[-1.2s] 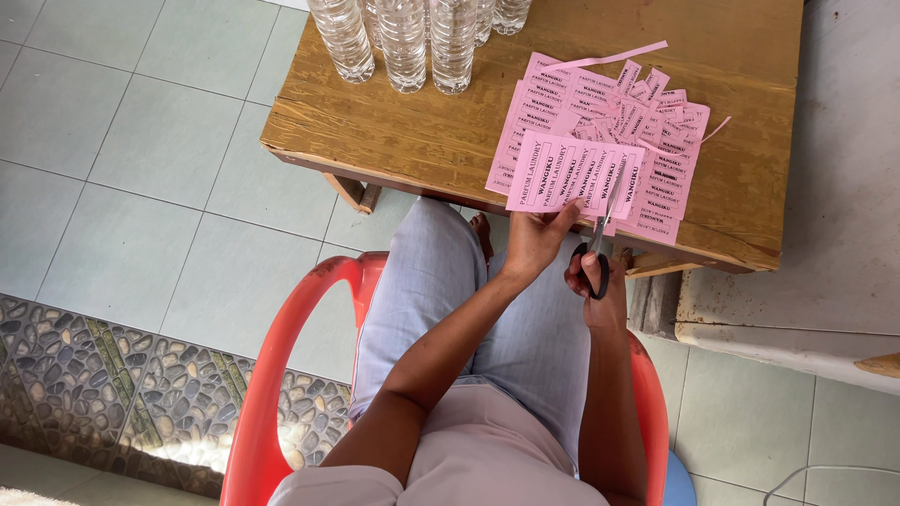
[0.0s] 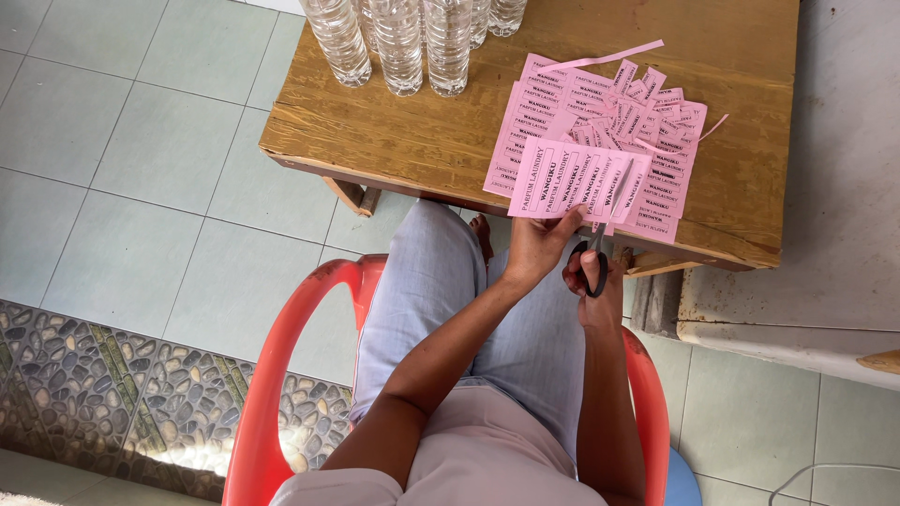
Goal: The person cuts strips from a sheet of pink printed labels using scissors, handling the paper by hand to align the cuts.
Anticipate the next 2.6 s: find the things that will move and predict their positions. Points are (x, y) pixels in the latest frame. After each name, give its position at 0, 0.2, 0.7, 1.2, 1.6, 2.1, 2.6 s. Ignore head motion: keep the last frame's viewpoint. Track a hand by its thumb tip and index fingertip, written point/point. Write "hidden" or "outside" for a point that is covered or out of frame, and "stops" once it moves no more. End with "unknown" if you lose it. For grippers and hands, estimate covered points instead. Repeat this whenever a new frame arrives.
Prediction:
black-handled scissors: (599, 239) (603, 237) (606, 237) (609, 235) (611, 236) stops
strip of pink printed labels: (578, 183) (579, 185) (582, 189) (582, 191) (585, 193) (587, 199) (590, 202)
left hand: (583, 209)/(580, 187) (587, 210)/(584, 188) (589, 214)/(586, 191) (590, 215)/(587, 193) (589, 214)/(591, 199) (588, 218)/(589, 201) (586, 221)/(588, 206)
right hand: (588, 245)/(572, 267) (597, 244)/(575, 265) (598, 240)/(578, 263) (600, 238)/(578, 262) (603, 240)/(580, 262) (608, 239)/(585, 264) (614, 231)/(586, 256)

